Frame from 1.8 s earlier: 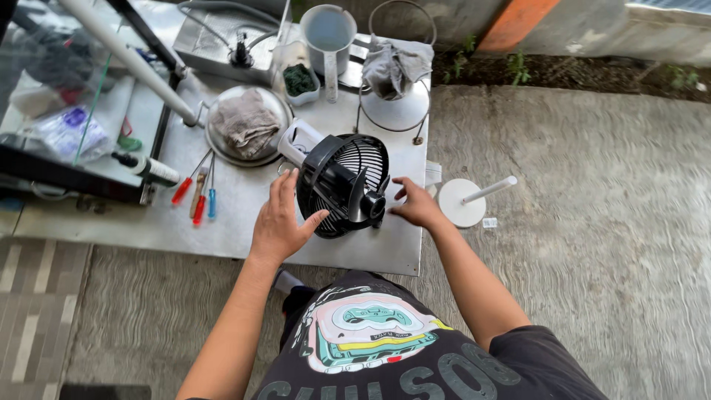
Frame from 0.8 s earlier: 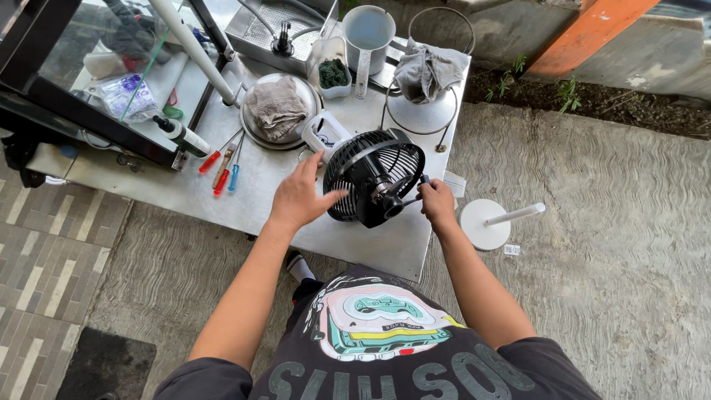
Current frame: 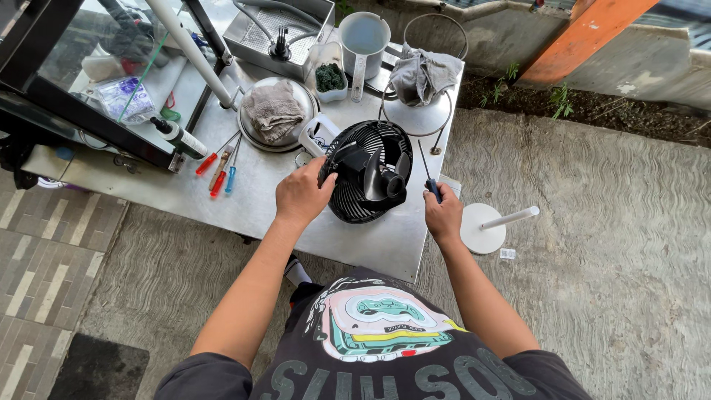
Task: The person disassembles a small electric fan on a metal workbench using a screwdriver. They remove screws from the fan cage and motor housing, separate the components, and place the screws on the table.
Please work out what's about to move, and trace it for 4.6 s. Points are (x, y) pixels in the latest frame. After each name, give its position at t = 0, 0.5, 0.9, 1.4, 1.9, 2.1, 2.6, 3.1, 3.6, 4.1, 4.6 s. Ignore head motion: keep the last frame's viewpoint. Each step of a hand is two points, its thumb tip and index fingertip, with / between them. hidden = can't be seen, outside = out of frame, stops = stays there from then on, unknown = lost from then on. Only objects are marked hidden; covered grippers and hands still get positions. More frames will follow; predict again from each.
dark blue-handled screwdriver: (430, 179) (399, 187) (398, 205) (388, 189) (375, 180) (367, 173) (365, 170) (369, 171) (361, 167) stops
left hand: (334, 177)/(324, 158) (327, 189)/(328, 146) (332, 183)/(338, 143) (333, 181)/(340, 140) (336, 181)/(341, 139) (335, 182)/(341, 139) (335, 183)/(341, 140) (335, 184)/(341, 141) (332, 185)/(338, 144) stops
right hand: (427, 189)/(429, 187) (403, 201)/(399, 187) (405, 213)/(402, 202) (395, 201)/(396, 184) (385, 194)/(381, 180) (379, 183)/(373, 174) (375, 180)/(371, 170) (374, 178)/(374, 169) (375, 182)/(372, 173) (372, 177)/(372, 170) (372, 174)/(372, 168)

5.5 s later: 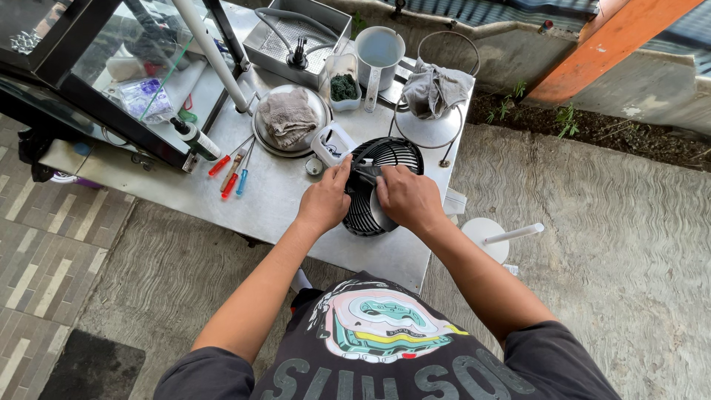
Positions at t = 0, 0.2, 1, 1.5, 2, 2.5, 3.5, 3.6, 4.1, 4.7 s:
black round fan cage: (382, 184) (382, 185) (382, 184) (381, 183) (380, 183) (375, 183) (367, 184) stops
black fan motor housing with blades: (366, 181) (363, 182) (362, 182) (360, 182) (366, 213) (372, 204) (367, 204) (365, 207) (369, 217) (368, 218)
dark blue-handled screwdriver: (370, 176) (366, 176) (367, 176) (365, 175) (362, 175) (424, 182) hidden hidden hidden hidden
left hand: (343, 196)/(347, 154) (343, 196)/(346, 155) (343, 197)/(344, 154) (341, 191)/(339, 154) (333, 187)/(332, 154) (330, 188)/(324, 161) (321, 193)/(317, 165) stops
right hand: (380, 183)/(383, 175) (384, 189)/(373, 178) (383, 192)/(375, 173) (381, 189)/(373, 173) (375, 194)/(371, 177) (436, 184)/(439, 176) (399, 175)/(401, 171) (369, 190)/(369, 181) (346, 198)/(348, 186) (345, 198)/(348, 187)

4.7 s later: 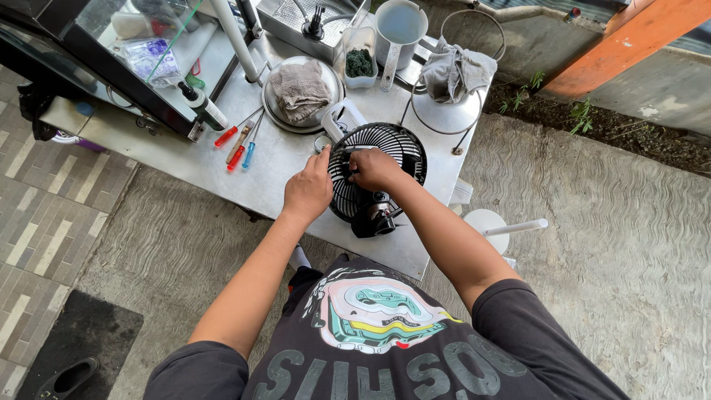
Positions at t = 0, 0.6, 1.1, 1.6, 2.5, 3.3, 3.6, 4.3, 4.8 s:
left hand: (326, 175)/(325, 146) (328, 175)/(327, 146) (326, 175)/(325, 145) (326, 177)/(326, 143) (272, 155)/(273, 149) outside outside (5, 46)/outside (219, 130)/(216, 126)
right hand: (350, 181)/(354, 170) (350, 184)/(355, 171) (353, 181)/(356, 173) (355, 178)/(362, 175) (307, 156)/(310, 148) (4, 16)/outside (15, 12)/outside (51, 12)/outside (260, 128)/(268, 129)

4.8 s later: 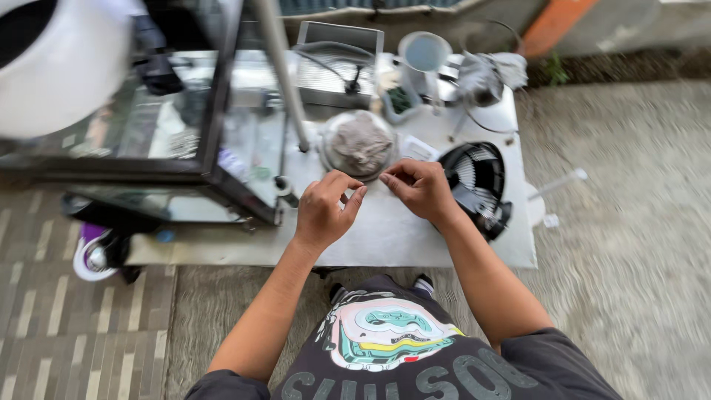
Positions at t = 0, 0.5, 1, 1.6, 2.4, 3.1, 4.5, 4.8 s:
black round fan cage: (472, 183) (471, 183) (470, 180) (489, 174) (491, 165) (500, 164) stops
black fan motor housing with blades: (480, 209) (475, 202) (473, 199) (498, 195) (469, 198) (422, 204) (412, 204) (412, 202)
left hand: (365, 191)/(359, 190) (452, 218)/(418, 178) (430, 210)/(415, 189) (434, 185)/(425, 162) (428, 174)/(422, 170) (432, 202)/(390, 191) (418, 213)/(411, 189) (419, 211)/(408, 187)
right hand: (384, 178)/(388, 176) (492, 217)/(501, 189) (499, 213)/(502, 199) (539, 197)/(534, 187) (519, 211)/(514, 201) (468, 233)/(457, 220) (438, 212)/(429, 197) (446, 206)/(439, 189)

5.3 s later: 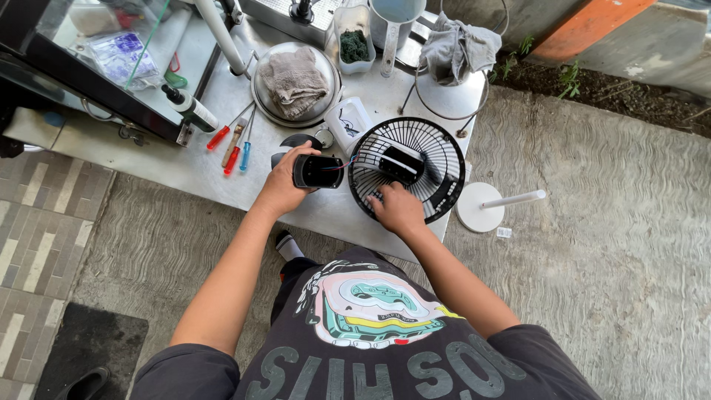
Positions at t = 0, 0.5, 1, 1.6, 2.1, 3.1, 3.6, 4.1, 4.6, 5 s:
black round fan cage: (407, 171) (399, 195) (402, 190) stops
dark blue-handled screwdriver: hidden hidden hidden (448, 173) (450, 154) (347, 178) (344, 179) (332, 171) (329, 168) (326, 166)
left hand: (321, 189)/(318, 155) (314, 190)/(318, 153) (306, 186)/(324, 159) (301, 179)/(323, 152) (314, 184)/(319, 153) stops
right hand: (369, 199)/(380, 194) (357, 215)/(366, 204) (375, 192)/(381, 182) (440, 176)/(443, 167) (460, 159)/(456, 158) (349, 187)/(345, 173) (343, 187)/(341, 173) (336, 177)/(348, 181) (333, 182)/(336, 179) (333, 175)/(336, 171)

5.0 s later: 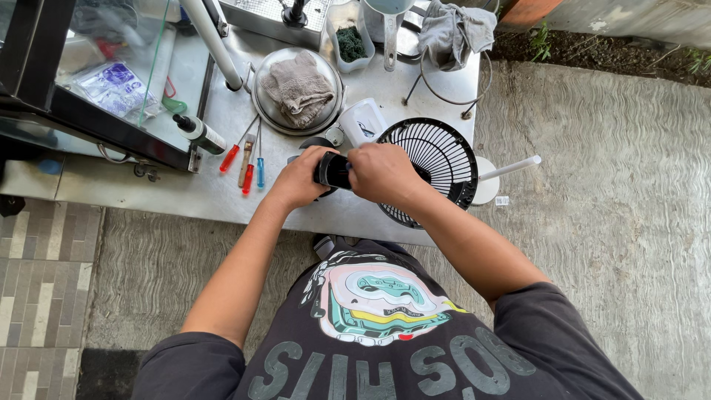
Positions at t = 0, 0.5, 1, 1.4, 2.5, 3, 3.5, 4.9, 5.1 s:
dark blue-handled screwdriver: (348, 166) (352, 163) (359, 164) (368, 160) (359, 159) (356, 161) stops
left hand: (332, 187)/(335, 156) (332, 190)/(334, 150) (334, 190)/(331, 150) (329, 188)/(330, 146) (327, 188)/(325, 151) (333, 177)/(321, 146) stops
right hand: (357, 173)/(358, 169) (358, 171)/(360, 167) (366, 166)/(362, 161) (375, 162)/(373, 155) (354, 167)/(357, 144) (353, 172)/(352, 153) (355, 170)/(358, 141) (354, 161)/(361, 151) (361, 157)/(368, 157)

